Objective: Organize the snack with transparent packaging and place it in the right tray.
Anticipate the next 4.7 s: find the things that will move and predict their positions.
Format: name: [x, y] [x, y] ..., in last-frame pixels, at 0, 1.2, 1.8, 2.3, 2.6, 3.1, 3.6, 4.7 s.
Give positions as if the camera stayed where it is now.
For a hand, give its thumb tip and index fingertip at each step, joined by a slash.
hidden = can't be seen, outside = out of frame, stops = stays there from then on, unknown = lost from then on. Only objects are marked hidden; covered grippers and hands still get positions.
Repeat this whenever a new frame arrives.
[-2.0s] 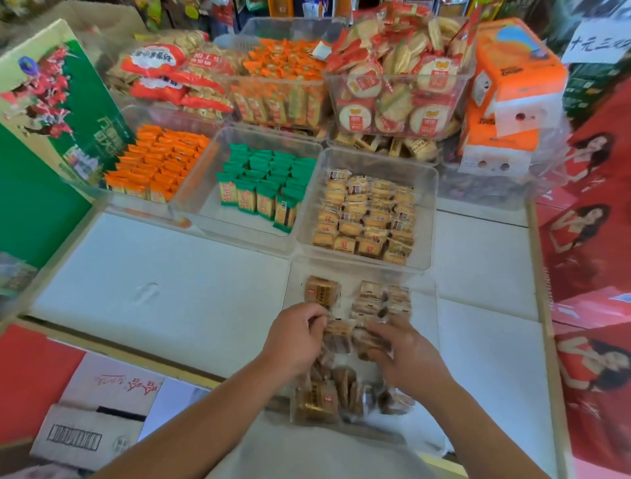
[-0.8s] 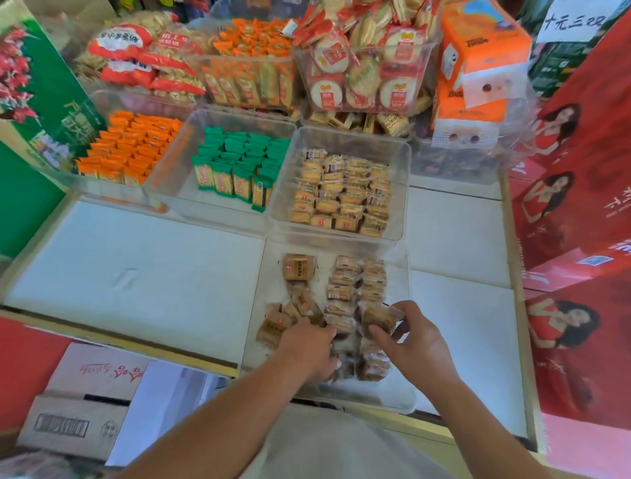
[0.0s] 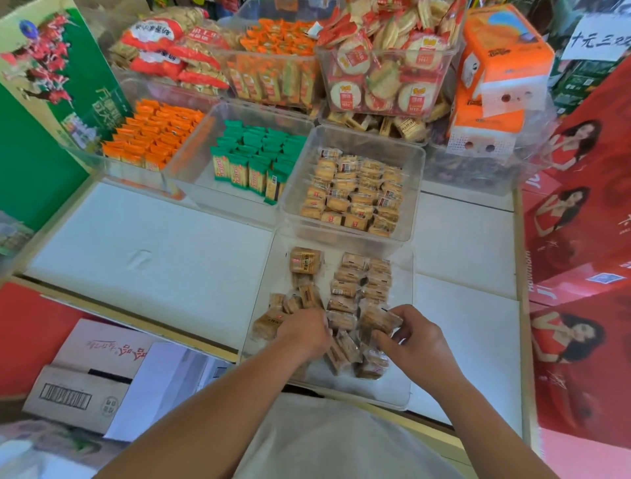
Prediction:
brown biscuit packet in clear wrapper: [380, 319] [358, 337] [377, 283] [376, 285] [376, 285] [376, 285] [376, 285] [374, 275]
left hand: [332, 328]/[327, 333] [314, 315]/[326, 304] [330, 342]/[332, 326] [319, 337]/[333, 334] [304, 353]/[343, 329] [296, 331]/[313, 322] [306, 336]/[315, 334] [317, 269]/[306, 252]
right hand: [375, 335]/[384, 321] [354, 354]/[354, 330] [353, 335]/[358, 325] [350, 366]/[355, 352] [323, 361]/[331, 338] [337, 364]/[343, 340] [337, 362]/[332, 327] [366, 288]/[370, 270]

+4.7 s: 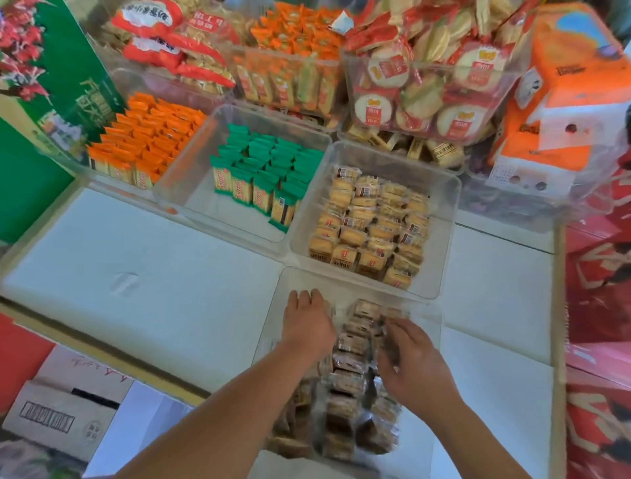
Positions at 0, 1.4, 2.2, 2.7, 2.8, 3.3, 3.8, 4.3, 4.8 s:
brown biscuit packet in clear wrapper: [323, 310] [328, 310] [328, 300] [331, 309] [332, 309] [325, 306] [332, 304] stops
brown biscuit packet in clear wrapper: [392, 338] [375, 324] [377, 329] [381, 326] [380, 326] [375, 327] [370, 327] [369, 324] [374, 321]
left hand: [325, 318]/[313, 292] [331, 325]/[321, 295] [335, 324]/[320, 292] [336, 346]/[318, 296] [332, 345]/[325, 298] [326, 332]/[321, 294] [327, 310]/[312, 282] [326, 333]/[324, 296] [332, 318]/[327, 307]
right hand: [382, 354]/[387, 329] [365, 339]/[378, 308] [370, 345]/[382, 323] [374, 342]/[385, 322] [374, 342]/[385, 322] [368, 344]/[381, 324] [362, 344]/[375, 322] [363, 343]/[376, 321] [368, 339]/[382, 318]

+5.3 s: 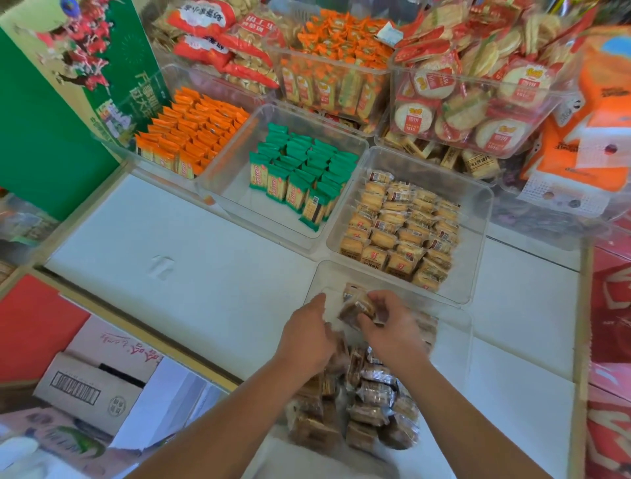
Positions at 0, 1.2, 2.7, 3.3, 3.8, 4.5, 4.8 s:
brown biscuit packet in clear wrapper: [357, 311] [328, 305] [335, 290] stops
brown biscuit packet in clear wrapper: hidden [334, 349] [338, 348] [328, 311] [330, 312] [331, 318] [342, 308]
brown biscuit packet in clear wrapper: [355, 367] [355, 367] [355, 367] [355, 367] [355, 368] [351, 381] [352, 375]
left hand: [328, 319]/[325, 291] [305, 320]/[309, 308] [307, 339]/[315, 334] [302, 334]/[309, 327] [310, 389]/[326, 368] [332, 323]/[344, 302] [341, 313]/[348, 303]
right hand: [360, 317]/[366, 297] [350, 333]/[331, 302] [345, 350]/[333, 338] [328, 303]/[346, 297] [366, 371]/[349, 333] [364, 366]/[354, 362] [362, 362]/[338, 341]

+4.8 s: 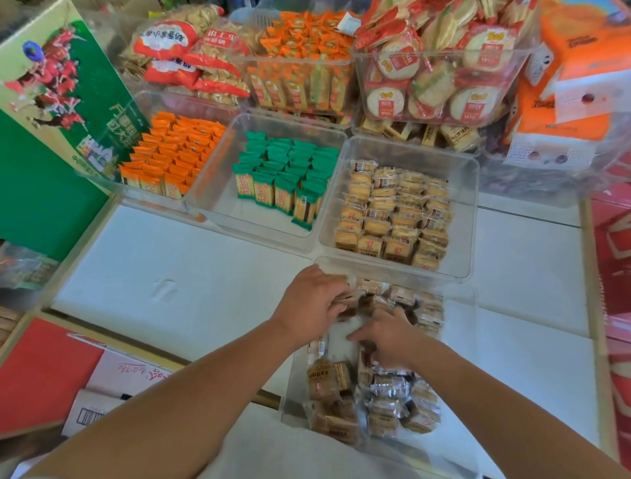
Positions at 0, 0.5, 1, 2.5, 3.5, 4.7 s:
brown biscuit packet in clear wrapper: [365, 365] [362, 378] [359, 348] [360, 322] stops
brown biscuit packet in clear wrapper: [321, 380] [321, 380] [321, 380] [321, 380] [323, 352] [326, 379]
left hand: [343, 306]/[348, 295] [317, 318]/[322, 312] [313, 333]/[317, 335] [302, 337]/[299, 303] [291, 356]/[297, 331] [306, 380]/[308, 360]
right hand: [373, 351]/[346, 334] [371, 359]/[350, 351] [355, 337]/[359, 336] [372, 341]/[363, 306] [316, 356]/[325, 338] [314, 392]/[307, 368]

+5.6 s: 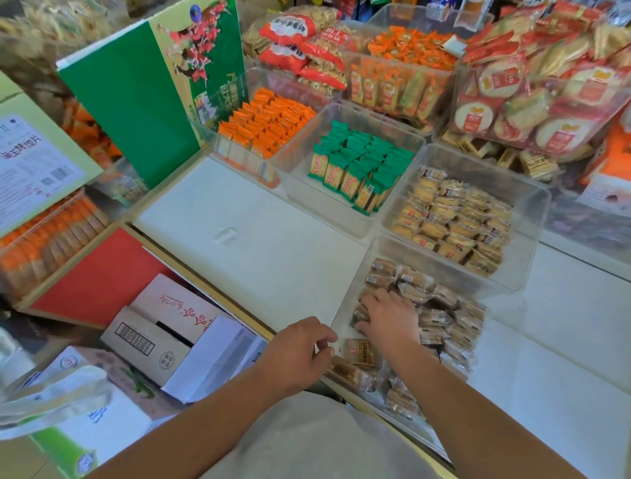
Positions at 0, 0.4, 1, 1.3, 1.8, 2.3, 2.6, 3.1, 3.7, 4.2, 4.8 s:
brown biscuit packet in clear wrapper: [362, 353] [362, 353] [359, 360] [409, 343] [424, 353] [436, 358] [437, 375] [393, 346] [381, 339] [390, 334] hidden
brown biscuit packet in clear wrapper: [350, 373] [350, 373] [350, 373] [350, 373] [383, 357] [386, 351] [380, 361] [372, 356] [353, 316] [352, 310] [368, 313]
left hand: [333, 343]/[340, 335] [330, 343]/[337, 335] [333, 350]/[340, 340] [364, 360]/[359, 362] [382, 395]/[376, 343] [379, 363]/[390, 343] [371, 375]/[380, 360] [374, 368]/[382, 346] [359, 332]/[361, 292] [365, 328]/[356, 284] [382, 351]/[381, 295]
right hand: [356, 318]/[362, 293] [370, 332]/[370, 321] [360, 369]/[353, 341] [418, 352]/[417, 325] [438, 363]/[441, 343] [453, 370]/[458, 338] [451, 379]/[450, 354] [391, 356]/[399, 344] [367, 355]/[374, 338] [379, 342]/[394, 317] [370, 346]/[389, 308]

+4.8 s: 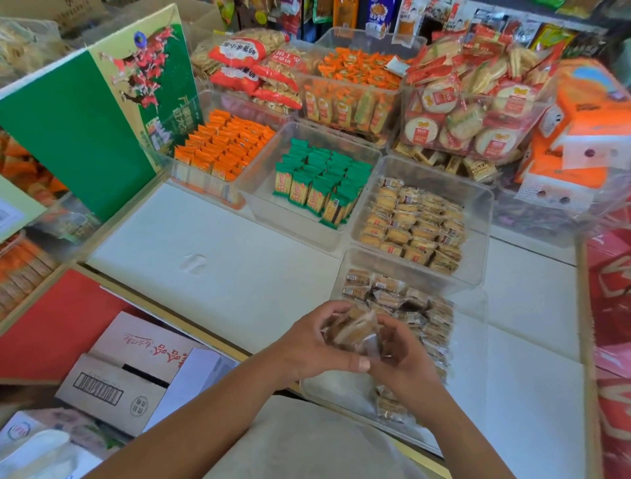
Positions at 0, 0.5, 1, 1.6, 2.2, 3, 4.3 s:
brown biscuit packet in clear wrapper: [353, 330] [360, 342] [362, 343] [361, 371] [351, 367] [338, 362] [326, 359]
left hand: [369, 364]/[361, 308] [347, 345]/[355, 325] [334, 333]/[339, 332] [340, 359]/[344, 356] [388, 413]/[392, 402] [305, 331]/[311, 321] [320, 366]/[326, 333]
right hand: [357, 359]/[370, 320] [386, 367]/[398, 339] [363, 353]/[369, 336] [390, 363]/[399, 347] [428, 397]/[427, 393] [351, 357]/[352, 349] [377, 367]/[373, 364]

